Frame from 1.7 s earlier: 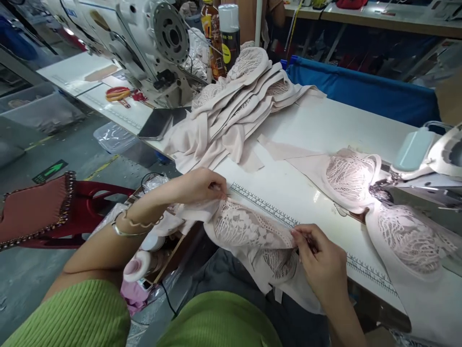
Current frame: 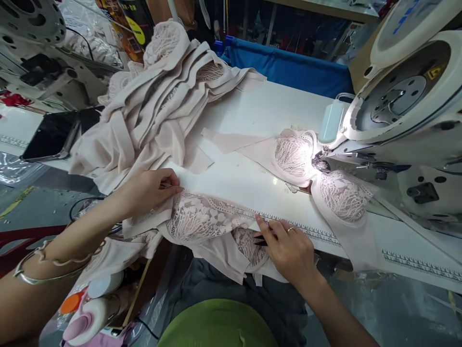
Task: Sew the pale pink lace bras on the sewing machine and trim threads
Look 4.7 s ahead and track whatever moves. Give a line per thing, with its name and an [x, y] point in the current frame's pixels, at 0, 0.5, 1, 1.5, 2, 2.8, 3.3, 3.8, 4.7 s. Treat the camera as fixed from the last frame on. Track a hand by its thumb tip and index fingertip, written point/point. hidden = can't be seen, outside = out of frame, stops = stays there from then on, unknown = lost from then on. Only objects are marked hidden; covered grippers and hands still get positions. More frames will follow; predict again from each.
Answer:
pale pink lace bra: [217, 229] [249, 291] [249, 247] [259, 235] stops
pale pink lace bra: [315, 176] [315, 176] [315, 176] [313, 174] [314, 176] [317, 174] [314, 179] [314, 178] [304, 180]
orange and black thread snips: [261, 240] [291, 252] [329, 267] [330, 217] [330, 186] [331, 181] [332, 181] [328, 188] [327, 185]
left hand: [177, 188]/[173, 190] [226, 242]/[221, 241] [250, 269]/[254, 270] [298, 177]/[295, 185] [291, 171]/[310, 173] [309, 183]/[299, 180] [305, 190]/[312, 175] [302, 184]/[311, 174] [310, 179]/[310, 186]
right hand: [268, 225]/[255, 217] [315, 301]/[314, 301] [324, 242]/[314, 235] [337, 174]/[332, 172] [339, 184]/[314, 172] [327, 181]/[329, 185] [324, 177]/[323, 180] [338, 186]/[314, 173] [337, 184]/[315, 172]

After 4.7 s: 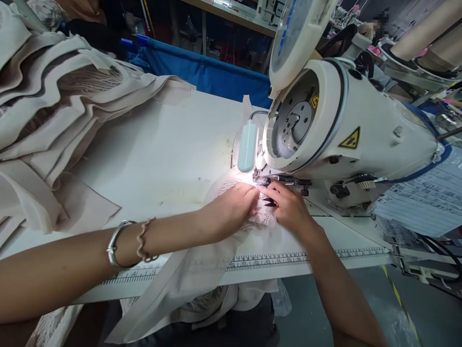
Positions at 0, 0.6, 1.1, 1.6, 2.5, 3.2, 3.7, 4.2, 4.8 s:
pale pink lace bra: [245, 202] [241, 193] [237, 183] [238, 186] [241, 188] [237, 186] [235, 179] [232, 168] [229, 165]
orange and black thread snips: [269, 201] [271, 211] [271, 208] [270, 212] [276, 215] [273, 213] [271, 214] [272, 212] [275, 215]
left hand: [249, 202]/[252, 208] [242, 198]/[251, 203] [241, 198]/[242, 209] [227, 227]/[225, 227] unknown
right hand: [278, 198]/[256, 189] [272, 196]/[257, 202] [272, 197]/[253, 193] [268, 200]/[255, 211] [262, 202]/[254, 205] [270, 198]/[253, 199] [265, 198]/[255, 200] [272, 196]/[255, 196] [262, 199]/[256, 201]

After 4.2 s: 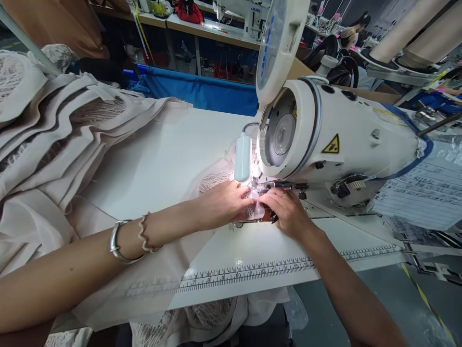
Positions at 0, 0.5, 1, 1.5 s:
pale pink lace bra: [231, 178] [228, 175] [226, 174] [223, 163]
left hand: [244, 208]/[249, 204] [243, 202]/[239, 204] [237, 202]/[254, 203] [234, 190]/[249, 197]
right hand: [272, 202]/[256, 203] [263, 206]/[257, 208] [267, 204]/[262, 210] [283, 204]/[263, 206]

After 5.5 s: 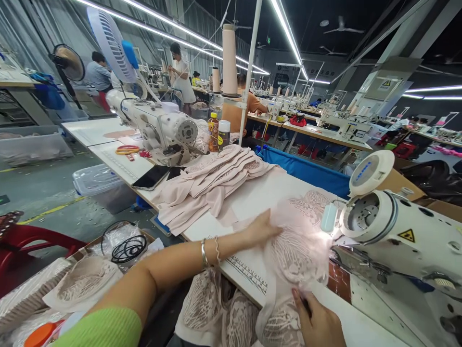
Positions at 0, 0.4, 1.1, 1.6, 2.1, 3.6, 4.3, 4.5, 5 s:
pale pink lace bra: [292, 275] [303, 295] [335, 306] [331, 308] [326, 313] [328, 317] [322, 304] [318, 300] [315, 300]
orange and black thread snips: [305, 304] [325, 312] [348, 280] [345, 271] [336, 274] [324, 275] [328, 272] [325, 269] [333, 310]
left hand: [284, 229]/[282, 218] [293, 255]/[306, 260] [325, 294]/[326, 301] [322, 275]/[327, 275] [320, 279]/[322, 263] [320, 281]/[323, 257] unknown
right hand: [299, 291]/[292, 302] [316, 304]/[312, 314] [346, 278]/[341, 276] [334, 259]/[336, 275] [332, 270]/[333, 277] [333, 273]/[324, 258] [337, 272]/[324, 258] [336, 270]/[323, 262] [329, 290]/[334, 313]

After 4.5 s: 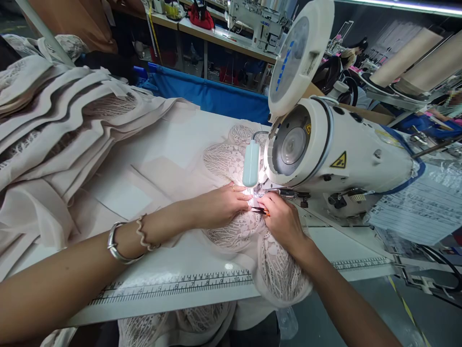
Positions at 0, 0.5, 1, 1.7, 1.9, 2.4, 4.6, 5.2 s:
pale pink lace bra: [227, 154] [227, 154] [227, 154] [227, 154] [227, 154] [227, 154] [173, 124] [137, 125]
pale pink lace bra: [256, 243] [254, 249] [256, 236] [258, 226] [259, 224] [261, 224] [271, 224] [271, 224]
orange and black thread snips: [258, 210] [269, 248] [267, 222] [270, 217] [270, 215] [279, 223] [242, 254] [210, 169]
right hand: [267, 207]/[256, 204] [264, 234]/[270, 247] [276, 222]/[258, 200] [273, 214]/[255, 204] [273, 211]/[255, 202] [280, 219]/[273, 212] [230, 243]/[224, 262] [219, 149]/[216, 158]

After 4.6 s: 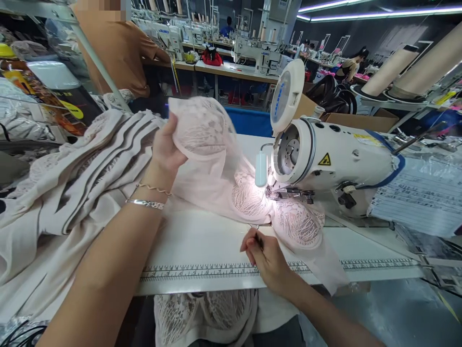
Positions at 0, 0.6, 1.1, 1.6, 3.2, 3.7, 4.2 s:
pale pink lace bra: [206, 145] [196, 148] [141, 204] [206, 335] outside [293, 339] outside
orange and black thread snips: [258, 242] [229, 176] [247, 232] [278, 329] outside outside outside
left hand: [179, 108]/[202, 113] [150, 96]/[185, 105] unknown
right hand: [248, 231]/[244, 249] [235, 160]/[233, 166] [250, 201]/[237, 222] [265, 309]/[262, 326] outside outside/[256, 334] outside

